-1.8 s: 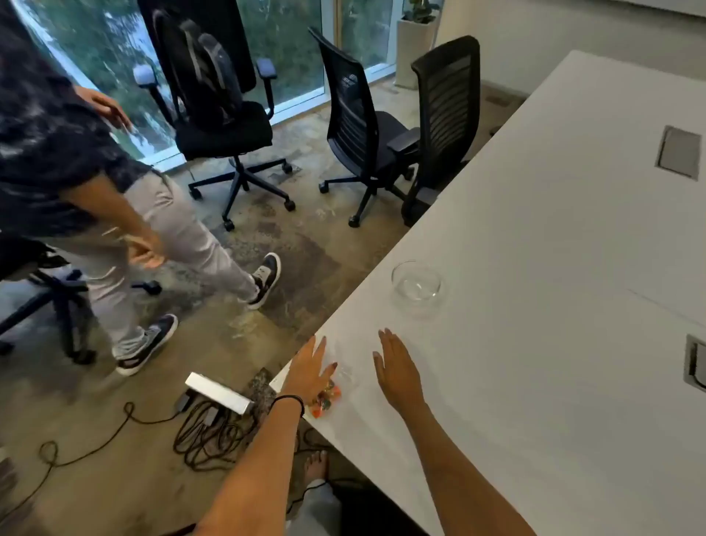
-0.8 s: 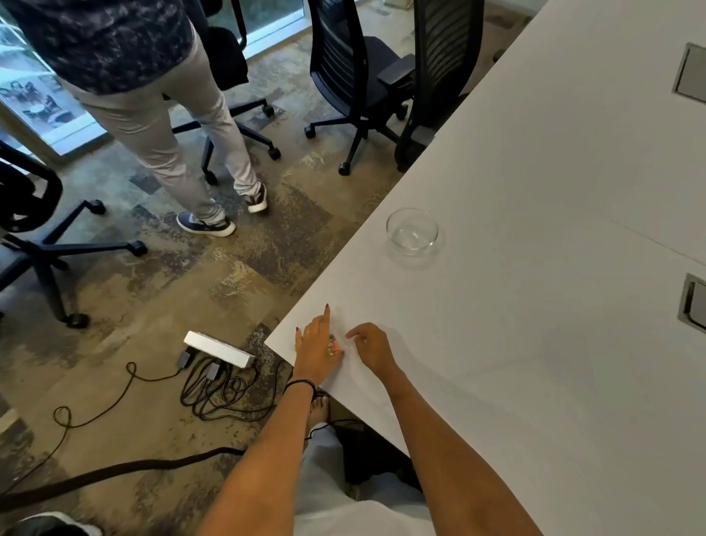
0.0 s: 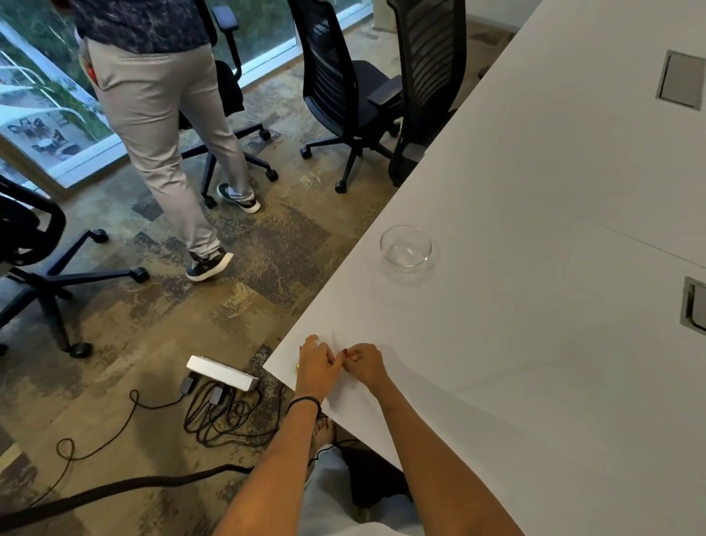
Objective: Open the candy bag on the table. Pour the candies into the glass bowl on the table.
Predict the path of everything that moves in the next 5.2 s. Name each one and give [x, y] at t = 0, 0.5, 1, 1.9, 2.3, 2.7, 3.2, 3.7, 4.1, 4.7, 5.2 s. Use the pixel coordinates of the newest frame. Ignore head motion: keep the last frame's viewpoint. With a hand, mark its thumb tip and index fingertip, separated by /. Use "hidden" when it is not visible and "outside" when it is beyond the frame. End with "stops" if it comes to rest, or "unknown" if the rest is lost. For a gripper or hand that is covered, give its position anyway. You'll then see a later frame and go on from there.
clear plastic candy bag: [339, 358] [355, 339] [390, 308] [456, 314] [469, 312] [471, 319] [451, 286] [422, 262] [420, 258] [412, 243] [417, 236]
orange and gold wrapped candies: [347, 357] [358, 349] [391, 338] [453, 316] [464, 318] [467, 325] [450, 297] [425, 270] [417, 267] [407, 250] [402, 254]
left hand: [341, 350]/[331, 366] [347, 320]/[344, 314] [387, 288]/[390, 303] [436, 296]/[424, 303] [463, 289]/[466, 295] [469, 288]/[474, 307] [444, 249]/[452, 260] [404, 244]/[416, 254] [407, 256]/[412, 262] [393, 235]/[406, 247] [401, 225]/[405, 230]
right hand: [345, 361]/[345, 371] [359, 331]/[357, 334] [397, 296]/[396, 300] [483, 324]/[482, 321] [499, 321]/[499, 322] [502, 329]/[489, 328] [468, 287]/[452, 287] [447, 266]/[441, 265] [445, 255]/[438, 257] [428, 231]/[426, 238] [443, 229]/[440, 232]

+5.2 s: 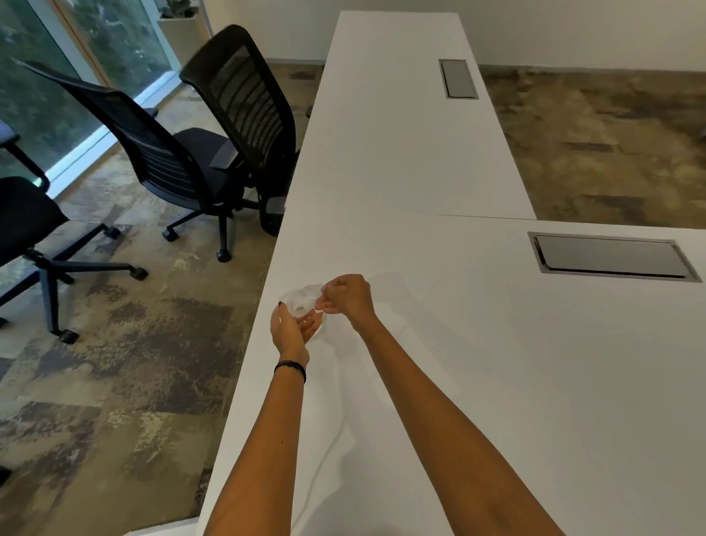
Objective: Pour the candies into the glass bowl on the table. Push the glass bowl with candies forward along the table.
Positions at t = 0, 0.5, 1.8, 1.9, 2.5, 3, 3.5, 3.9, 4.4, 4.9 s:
clear plastic candy bag: [306, 303] [324, 337] [286, 452] [286, 452] [286, 452] hidden hidden hidden hidden hidden
orange and gold wrapped candies: [306, 318] [306, 318] [306, 318] [306, 318] [302, 321] [304, 315] [322, 284] [351, 265] [433, 270] [513, 286]
clear glass bowl: [300, 314] [300, 314] [300, 314] [300, 314] [299, 316] [304, 312] [319, 278] [346, 258] [429, 262] [511, 278]
left hand: [283, 303]/[291, 301] [317, 333]/[297, 323] [257, 392]/[243, 386] [261, 366]/[253, 363] [283, 316]/[285, 312] [276, 304]/[289, 300] [287, 273]/[297, 266] [314, 250]/[324, 240] [404, 247]/[413, 238] [491, 255]/[504, 252]
right hand: [325, 291]/[324, 294] [340, 348]/[350, 343] [330, 409]/[324, 412] [341, 388]/[331, 389] [337, 320]/[331, 313] [319, 300]/[315, 298] [343, 263]/[338, 259] [378, 243]/[368, 238] [464, 255]/[454, 246] [548, 276]/[539, 265]

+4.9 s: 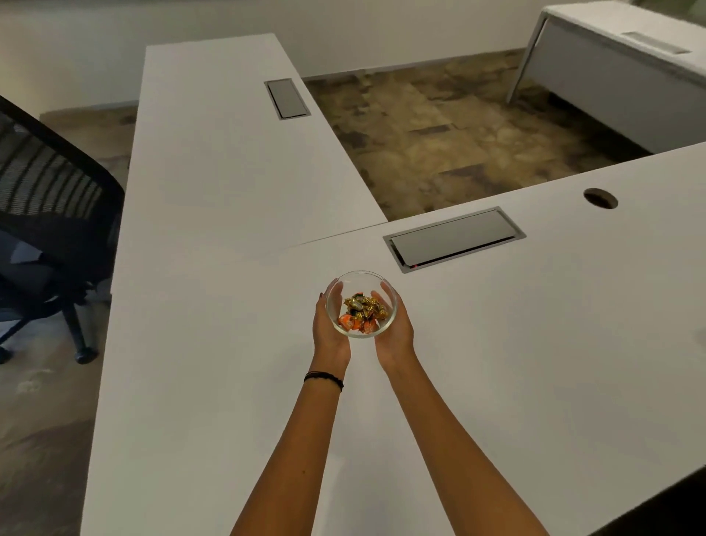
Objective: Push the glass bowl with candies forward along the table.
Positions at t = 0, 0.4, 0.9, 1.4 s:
orange and gold wrapped candies: [364, 313] [398, 310] [405, 318] [406, 317]
clear glass bowl: [361, 304] [398, 304] [405, 313] [406, 311]
left hand: [328, 293]/[342, 283] [375, 292]/[378, 284] [384, 301]/[390, 298] [385, 298]/[385, 293]
right hand: [388, 295]/[379, 284] [433, 299]/[414, 291] [418, 302]/[418, 298] [426, 301]/[424, 296]

